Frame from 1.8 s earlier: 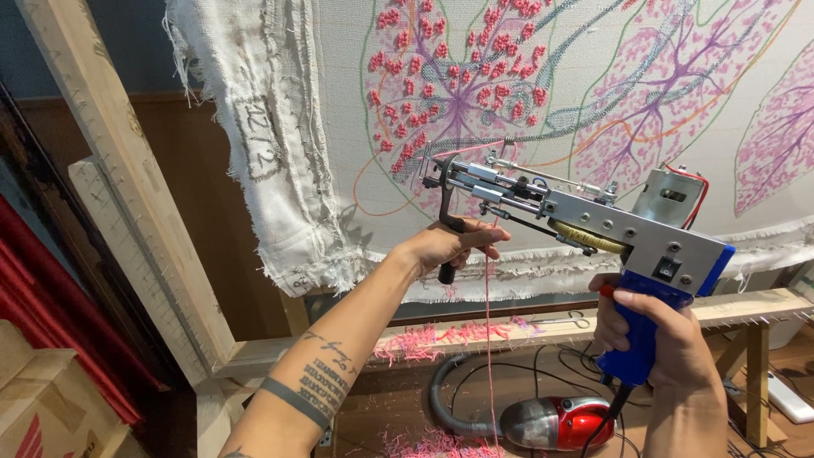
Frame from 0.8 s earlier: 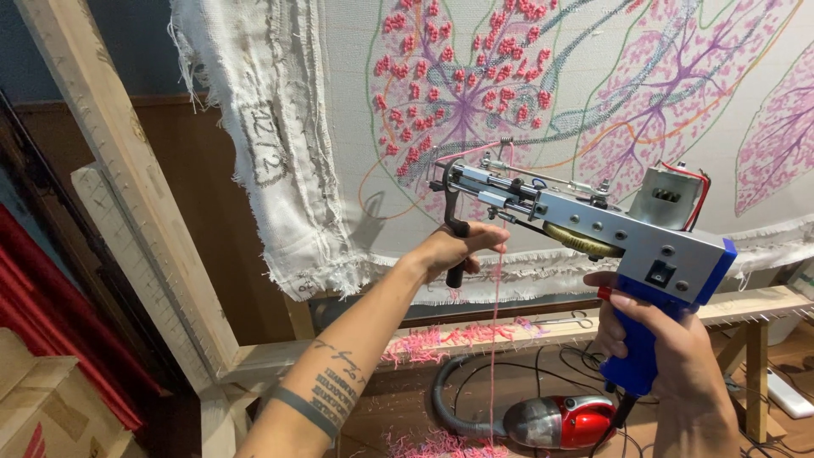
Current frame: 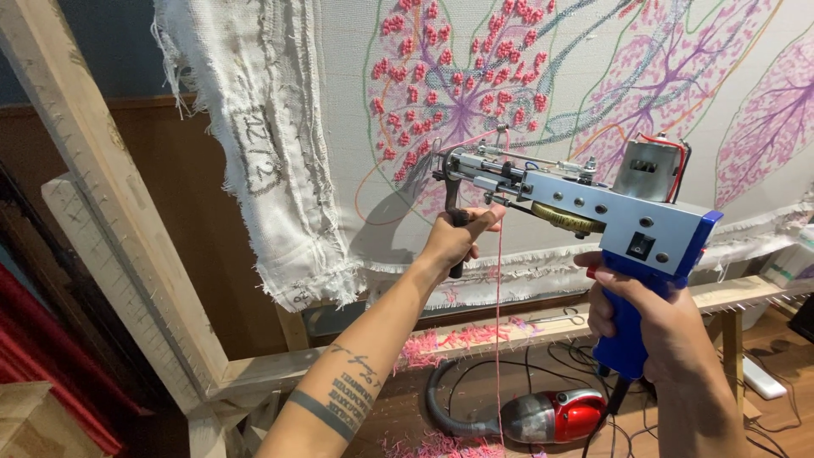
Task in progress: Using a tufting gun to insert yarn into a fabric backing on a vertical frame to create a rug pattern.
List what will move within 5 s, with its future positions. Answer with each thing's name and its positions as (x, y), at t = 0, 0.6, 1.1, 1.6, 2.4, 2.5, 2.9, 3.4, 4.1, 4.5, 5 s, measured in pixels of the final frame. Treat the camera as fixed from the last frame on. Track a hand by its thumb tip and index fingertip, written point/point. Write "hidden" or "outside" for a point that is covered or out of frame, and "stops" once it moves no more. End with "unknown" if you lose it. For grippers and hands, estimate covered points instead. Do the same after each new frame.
blue and silver tufting gun: (595, 211) (582, 207) (536, 202) (533, 195) (608, 213) (612, 215) (634, 209) (643, 211) (598, 211) (580, 204) (540, 193)
left hand: (500, 212)/(500, 220) (498, 212)/(495, 224) (474, 195)/(467, 196) (478, 190)/(468, 188) (498, 215)/(513, 223) (501, 216)/(515, 223) (513, 226)/(516, 230) (518, 224)/(519, 230) (502, 227)/(508, 232) (497, 217)/(500, 226) (482, 194)/(475, 197)
right hand: (605, 278)/(586, 260) (590, 267)/(572, 253) (531, 254)/(527, 250) (530, 246)/(526, 243) (607, 285)/(594, 262) (614, 287)/(598, 264) (632, 289)/(615, 255) (644, 291)/(622, 259) (604, 287)/(587, 267) (582, 273)/(571, 261) (523, 250)/(525, 246)

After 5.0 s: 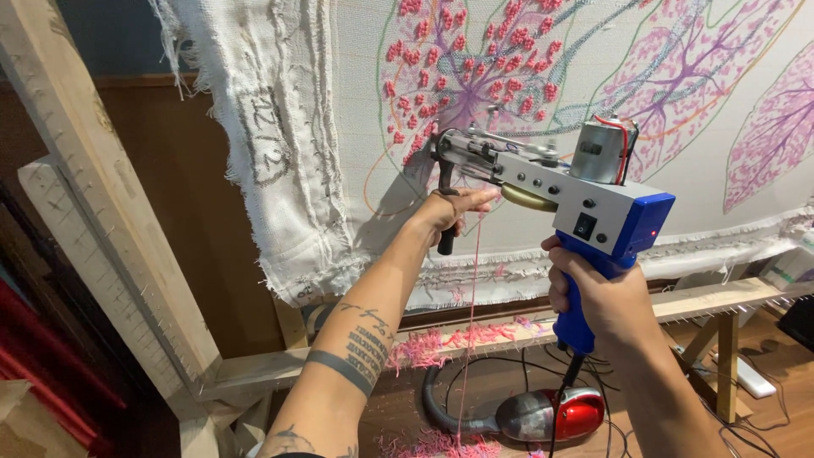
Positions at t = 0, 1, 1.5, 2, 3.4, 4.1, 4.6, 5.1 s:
blue and silver tufting gun: (560, 193) (641, 218) (645, 216) (613, 208) (617, 204) (686, 210) (716, 221) (752, 224)
left hand: (496, 192)/(485, 194) (522, 215)/(530, 223) (527, 230)/(530, 229) (514, 226)/(516, 233) (510, 206)/(520, 212) (539, 190)/(506, 209) (443, 157)/(443, 154) (459, 157)/(448, 152)
right hand: (547, 253)/(548, 249) (646, 294)/(619, 265) (653, 292)/(626, 262) (621, 281)/(601, 259) (618, 277)/(597, 250) (689, 288)/(652, 257) (716, 306)/(675, 272) (748, 312)/(704, 273)

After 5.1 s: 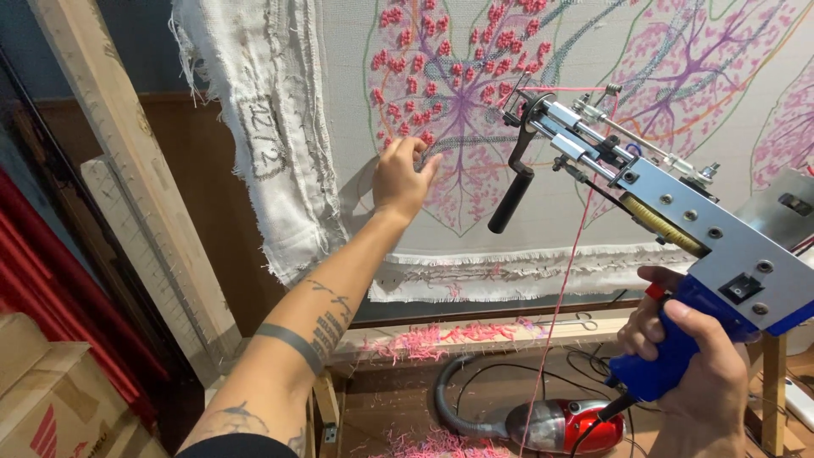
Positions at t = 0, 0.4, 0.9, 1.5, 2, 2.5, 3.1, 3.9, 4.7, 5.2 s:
blue and silver tufting gun: (687, 216) (682, 220) (670, 217) (665, 222) (657, 226) (655, 228) (623, 235) (506, 260) (540, 253) (537, 255)
left hand: (435, 157)/(425, 153) (429, 155)/(431, 160) (422, 145)/(426, 126) (424, 128)/(426, 126) (415, 133)/(423, 131) (414, 118)/(420, 112) (440, 236)/(446, 245) (395, 268)/(413, 284) (443, 282)/(451, 276) (440, 281)/(445, 283)
right hand: (675, 308)/(645, 268) (672, 304)/(642, 270) (664, 304)/(639, 272) (658, 310)/(627, 277) (652, 312)/(620, 278) (648, 316)/(619, 277) (632, 316)/(599, 285) (538, 294)/(517, 299) (572, 300)/(573, 306) (567, 296)/(569, 303)

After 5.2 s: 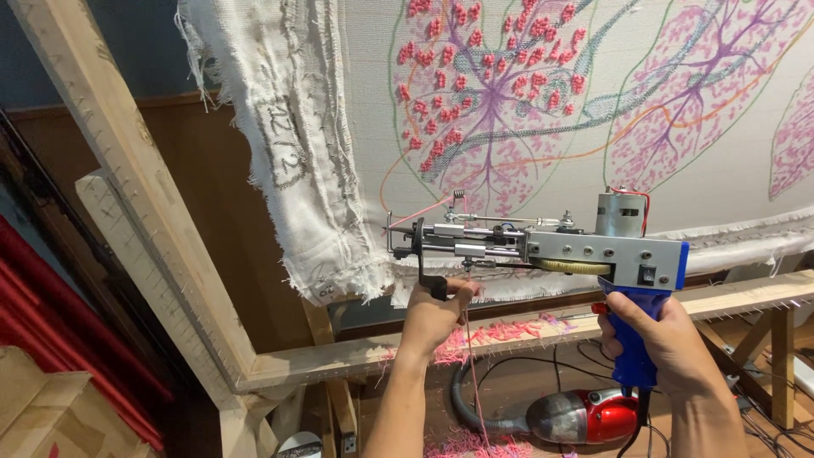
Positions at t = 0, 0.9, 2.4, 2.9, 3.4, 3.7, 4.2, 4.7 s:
blue and silver tufting gun: (579, 254) (589, 278) (640, 175) (570, 169) (580, 150) (628, 154) (695, 160) (720, 163)
left hand: (477, 286)/(479, 286) (480, 275)/(478, 277) (496, 197)/(508, 216) (473, 186)/(477, 200) (474, 173)/(478, 185) (511, 181)/(533, 177) (542, 210)/(547, 216) (548, 204)/(554, 210)
right hand: (613, 296)/(610, 302) (615, 341)/(600, 335) (627, 257)/(620, 243) (544, 233)/(545, 224) (551, 217)/(553, 205) (621, 234)/(607, 214) (690, 255)/(666, 230) (707, 261)/(680, 233)

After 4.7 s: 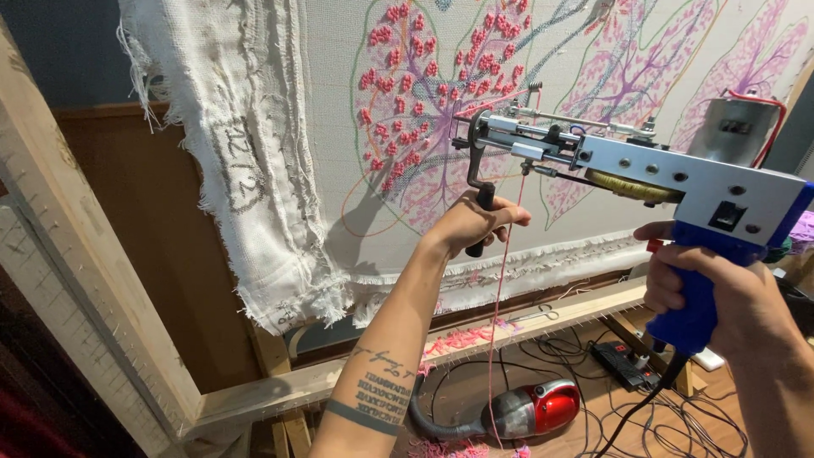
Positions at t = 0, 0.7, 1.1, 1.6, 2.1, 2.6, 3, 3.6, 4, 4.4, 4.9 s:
blue and silver tufting gun: (664, 176) (639, 188) (617, 184) (599, 176) (553, 170) (555, 161) (611, 170) (640, 187) (660, 205) (623, 182) (608, 179)
left hand: (525, 215)/(527, 220) (522, 220)/(524, 225) (511, 219)/(511, 227) (502, 209)/(502, 215) (482, 190)/(480, 195) (477, 190)/(481, 190) (505, 204)/(516, 199) (527, 224)/(537, 223) (543, 245)/(553, 241) (520, 215)/(525, 212) (509, 210)/(514, 207)
right hand: (668, 253)/(640, 233) (652, 263)/(626, 247) (630, 254)/(610, 244) (610, 244)/(594, 234) (549, 234)/(544, 225) (552, 225)/(544, 216) (617, 243)/(596, 223) (652, 265)/(638, 247) (685, 283)/(656, 262) (637, 257)/(620, 244) (621, 250)/(605, 238)

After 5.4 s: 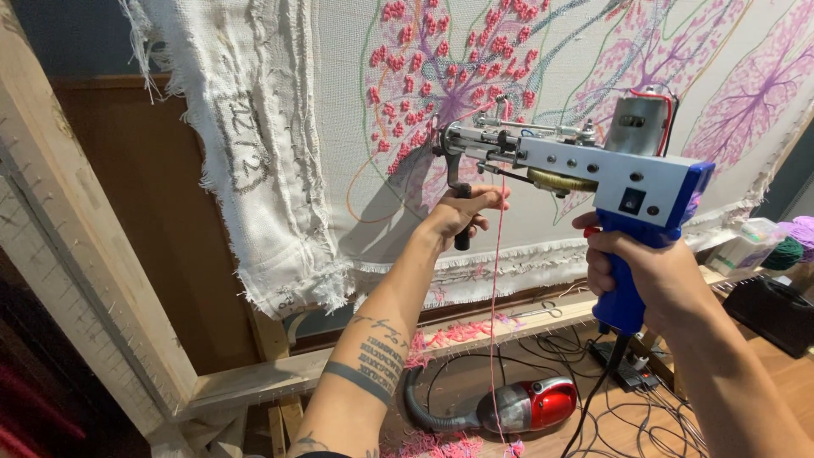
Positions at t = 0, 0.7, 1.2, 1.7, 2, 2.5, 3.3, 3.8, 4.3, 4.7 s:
blue and silver tufting gun: (590, 170) (560, 168) (565, 162) (550, 159) (539, 157) (569, 174) (668, 213) (667, 215) (679, 220) (673, 225)
left hand: (501, 195)/(506, 193) (486, 181)/(488, 183) (489, 176)/(486, 188) (487, 168)/(490, 176) (478, 170)/(478, 172) (485, 181)/(496, 171) (552, 189)/(539, 206) (456, 130)/(447, 128) (433, 125)/(437, 130) (440, 127)/(443, 131)
right hand: (592, 243)/(583, 227) (557, 226)/(557, 215) (563, 223)/(560, 211) (570, 216)/(572, 197) (573, 213)/(576, 190) (597, 231)/(590, 185) (670, 290)/(671, 277) (670, 292)/(658, 250) (676, 294)/(663, 255) (672, 299)/(660, 266)

